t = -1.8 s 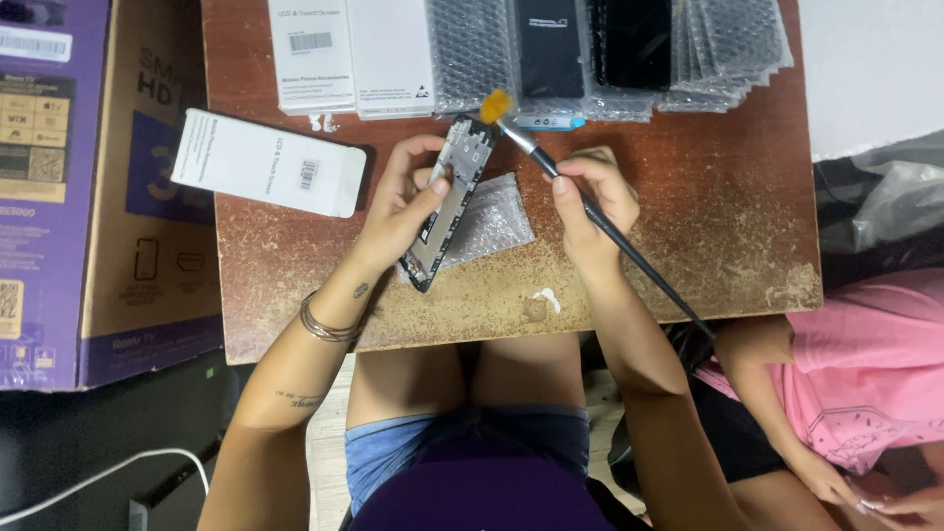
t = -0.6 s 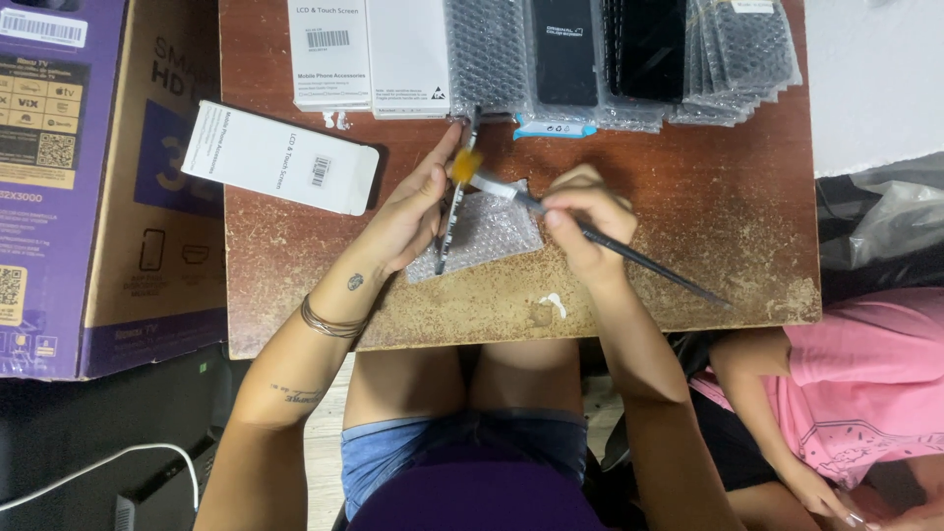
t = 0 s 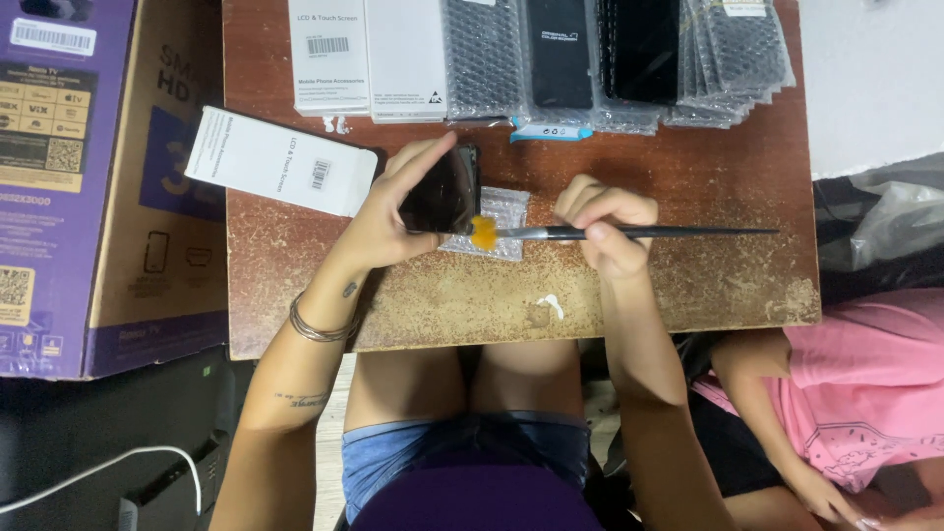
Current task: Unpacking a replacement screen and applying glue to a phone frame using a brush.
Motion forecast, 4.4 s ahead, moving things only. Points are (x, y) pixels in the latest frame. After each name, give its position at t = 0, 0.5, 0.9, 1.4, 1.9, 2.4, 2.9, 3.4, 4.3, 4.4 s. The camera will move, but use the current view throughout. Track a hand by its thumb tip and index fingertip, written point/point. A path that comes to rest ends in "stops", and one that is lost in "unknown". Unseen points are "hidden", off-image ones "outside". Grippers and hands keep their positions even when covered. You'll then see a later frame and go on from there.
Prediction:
black phone screen assembly: (441, 190) (444, 208) (418, 170) (367, 145) (358, 148) (412, 171) (451, 209) (449, 206) stops
black brush with yellow bristles: (622, 232) (621, 221) (618, 235) (587, 233) (604, 218) (583, 226) (561, 275) (560, 233) (583, 240) (572, 230)
left hand: (447, 241)/(452, 138) (446, 247)/(461, 158) (452, 234)/(425, 129) (332, 157)/(365, 102) (313, 164)/(362, 96) (414, 150)/(423, 146) (439, 164)/(490, 191) (429, 167)/(487, 199) (425, 158)/(484, 197) (427, 155)/(491, 199)
right hand: (590, 229)/(577, 227) (597, 212)/(583, 209) (576, 233)/(562, 231) (540, 209)/(533, 209) (558, 179)/(555, 174) (520, 202)/(522, 189) (487, 253)/(488, 254) (512, 200)/(509, 194) (512, 216)/(511, 217) (515, 203)/(515, 202)

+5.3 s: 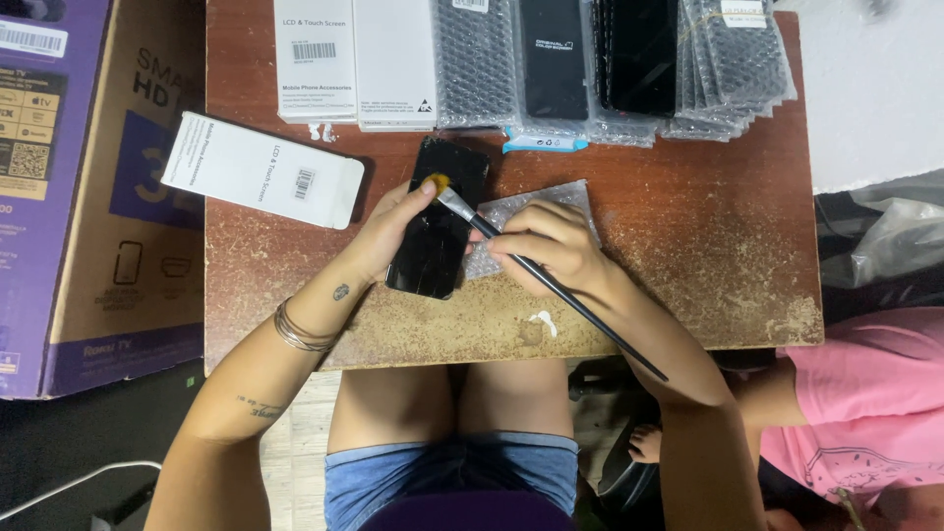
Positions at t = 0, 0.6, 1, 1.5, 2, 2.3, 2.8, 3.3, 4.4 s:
black phone screen assembly: (438, 218) (437, 219) (440, 221) (436, 220) (432, 209) (431, 210) (431, 210) (431, 207) (428, 200)
black brush with yellow bristles: (544, 277) (577, 252) (561, 250) (571, 242) (600, 258) (614, 250) (608, 240) (620, 260) (537, 259)
left hand: (438, 192)/(459, 197) (415, 176)/(465, 204) (415, 172)/(471, 205) (412, 166)/(480, 202) (421, 167)/(465, 183) (408, 165)/(457, 176) (411, 164)/(462, 184) (408, 162)/(459, 186) (400, 165)/(447, 174)
right hand: (500, 243)/(490, 249) (513, 239)/(506, 240) (504, 234)/(494, 234) (524, 209)/(514, 207) (528, 237)/(521, 240) (536, 237)/(534, 242) (555, 206)/(545, 205) (550, 225)/(542, 226) (494, 242)/(489, 229)

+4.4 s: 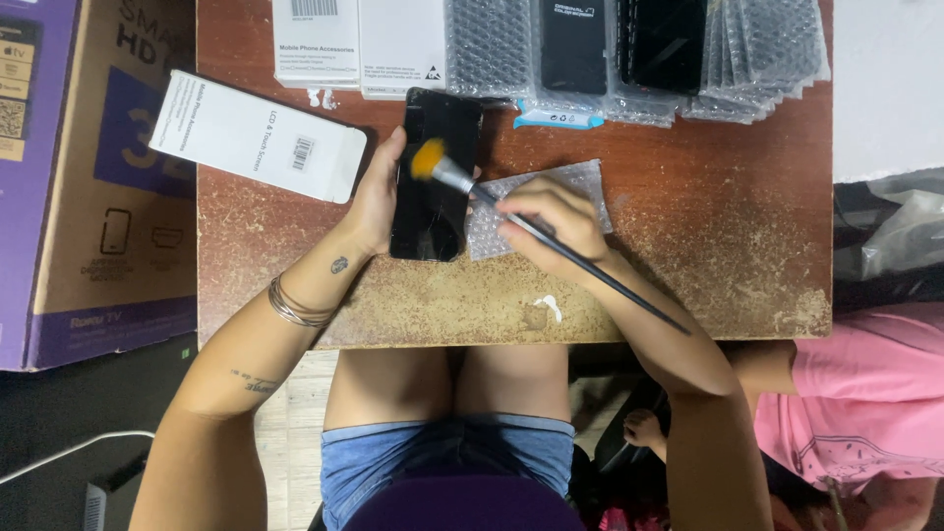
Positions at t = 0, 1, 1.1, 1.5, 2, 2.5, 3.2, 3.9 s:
black brush with yellow bristles: (550, 240) (569, 257) (555, 240) (569, 235) (611, 234) (618, 229) (577, 245) (552, 218)
left hand: (408, 135)/(456, 147) (396, 132)/(453, 149) (404, 128)/(454, 140) (396, 116)/(458, 133) (391, 119)/(457, 136) (386, 121)/(459, 144) (398, 127)/(449, 139) (455, 162)/(452, 139)
right hand: (505, 220)/(500, 207) (494, 257)/(487, 257) (507, 225)/(502, 216) (518, 224)/(513, 223) (540, 204)/(536, 207) (536, 223)/(535, 231) (516, 219)/(513, 212) (497, 225)/(519, 164)

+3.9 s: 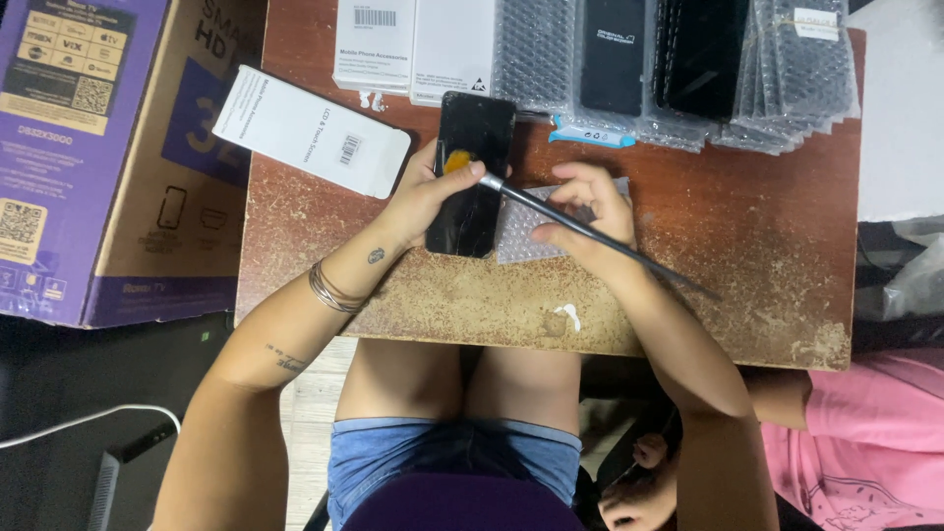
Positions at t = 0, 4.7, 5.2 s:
black brush with yellow bristles: (581, 227) (554, 250) (551, 254)
left hand: (495, 167)/(492, 146) (476, 161)/(476, 141) (478, 163)/(479, 144)

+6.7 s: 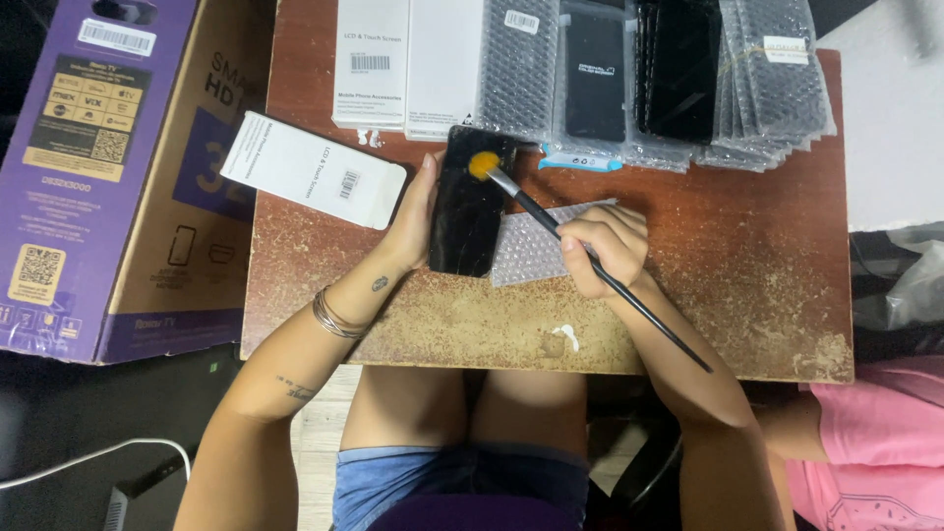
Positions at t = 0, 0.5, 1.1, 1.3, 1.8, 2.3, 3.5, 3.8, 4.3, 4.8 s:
black phone screen assembly: (470, 202) (468, 201) (468, 202) (464, 199) (416, 192) (438, 215) (452, 212) (454, 214) (427, 204) (366, 166)
black brush with yellow bristles: (588, 260) (601, 278) (589, 273) (622, 289) (551, 288) (538, 284) (598, 309) (577, 297) (548, 308) (507, 265)
clear bubble wrap sleeve: (553, 242) (553, 242) (553, 242) (553, 242) (553, 242) (553, 242) (553, 242) (553, 242) (553, 242) (625, 236)
left hand: (435, 155)/(467, 142) (435, 160)/(460, 144) (438, 165)/(463, 149) (428, 161)/(454, 149) (391, 154)/(465, 169) (416, 164)/(493, 155) (425, 168)/(473, 168) (434, 163)/(484, 170) (398, 168)/(452, 133) (317, 166)/(353, 95)
right hand: (565, 240)/(559, 244) (570, 256)/(552, 244) (543, 234)/(555, 242) (541, 256)/(559, 273) (518, 281)/(520, 266) (525, 282)/(504, 264) (571, 275)/(555, 269) (555, 276)/(544, 266) (535, 306)/(519, 297) (542, 244)/(535, 209)

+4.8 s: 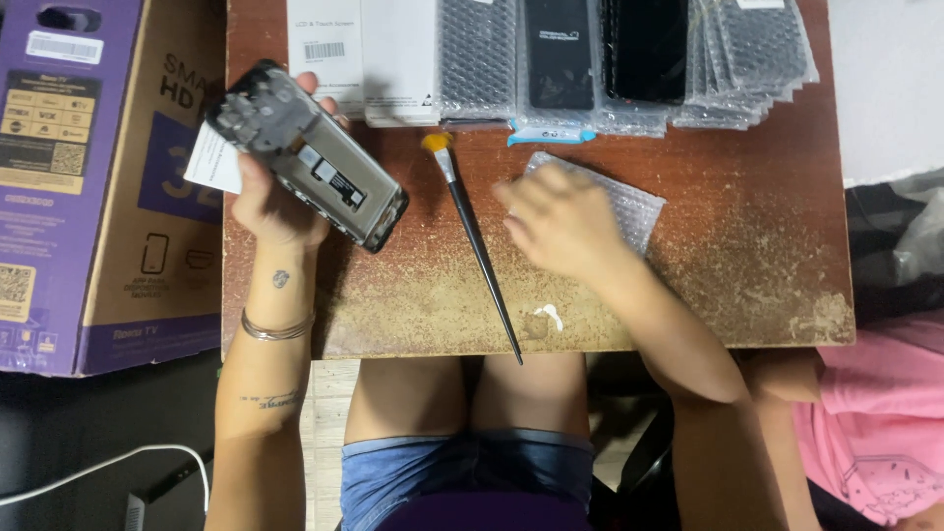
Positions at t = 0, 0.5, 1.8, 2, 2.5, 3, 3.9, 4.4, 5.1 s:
black phone screen assembly: (308, 155) (354, 166) (392, 182) (381, 179) (399, 196) (475, 237) (541, 187) (567, 184) (594, 181)
clear bubble wrap sleeve: (594, 208) (528, 191) (502, 181) (487, 188) (475, 223) (475, 237) (535, 190) (565, 186) (591, 184)
open white LCD screen box: (273, 158) (273, 158) (273, 158) (273, 158) (273, 158) (270, 164) (265, 175) (353, 193) (464, 227)
left hand: (251, 159)/(288, 81) (321, 205)/(276, 92) (359, 213)/(304, 133) (338, 208)/(292, 130) (393, 238)/(318, 118) (432, 291)/(457, 198) (299, 235)/(290, 123) (342, 255)/(332, 159) (448, 283)/(448, 188)
right hand: (510, 223)/(500, 188) (526, 241)/(530, 149) (535, 205)/(499, 178) (566, 235)/(501, 181) (535, 289)/(483, 184) (485, 298)/(486, 198) (512, 233)/(527, 144) (580, 196)/(561, 108) (618, 185)/(573, 115)

